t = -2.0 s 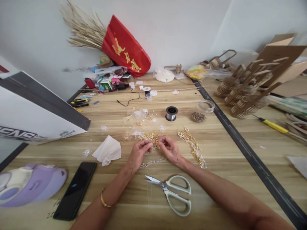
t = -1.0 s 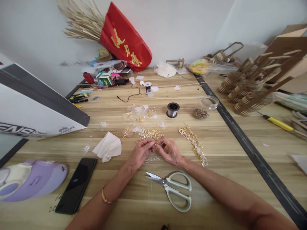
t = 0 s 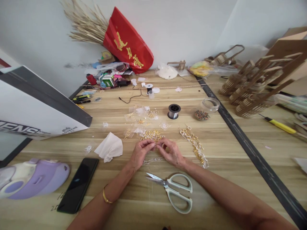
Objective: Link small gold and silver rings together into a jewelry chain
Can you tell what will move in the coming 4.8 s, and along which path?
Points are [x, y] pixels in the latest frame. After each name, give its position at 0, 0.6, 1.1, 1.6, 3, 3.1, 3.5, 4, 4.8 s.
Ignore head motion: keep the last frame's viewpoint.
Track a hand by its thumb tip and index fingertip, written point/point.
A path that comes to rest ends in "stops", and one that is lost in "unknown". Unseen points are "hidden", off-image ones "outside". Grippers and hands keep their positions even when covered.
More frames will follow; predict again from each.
left hand: [155, 145]/[155, 144] [153, 142]/[153, 143] [155, 144]/[154, 145] [149, 142]/[151, 143] [153, 143]/[152, 143] [153, 144]/[152, 143] [155, 145]/[154, 145] stops

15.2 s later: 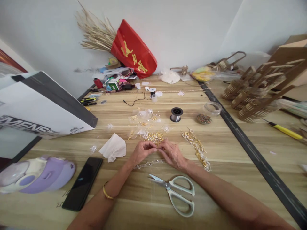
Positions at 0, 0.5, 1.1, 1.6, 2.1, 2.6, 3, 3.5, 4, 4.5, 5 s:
left hand: [158, 150]/[156, 150] [158, 149]/[156, 150] [158, 150]/[157, 151] [159, 149]/[157, 151] [158, 150]/[156, 151] [149, 154]/[150, 154] [145, 157]/[145, 160] [149, 150]/[149, 151] [156, 145]/[155, 145] [156, 146]/[155, 147] [156, 147]/[156, 148]

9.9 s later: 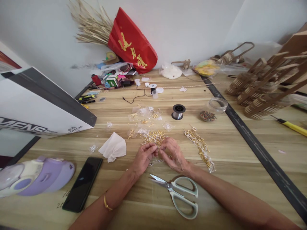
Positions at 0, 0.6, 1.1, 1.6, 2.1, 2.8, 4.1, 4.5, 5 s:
left hand: [158, 147]/[157, 148] [158, 148]/[158, 149] [158, 148]/[158, 149] [157, 148]/[157, 148] [157, 149]/[156, 148] [158, 148]/[157, 150] [158, 148]/[157, 150] [158, 147]/[157, 148] [143, 146]/[145, 146]

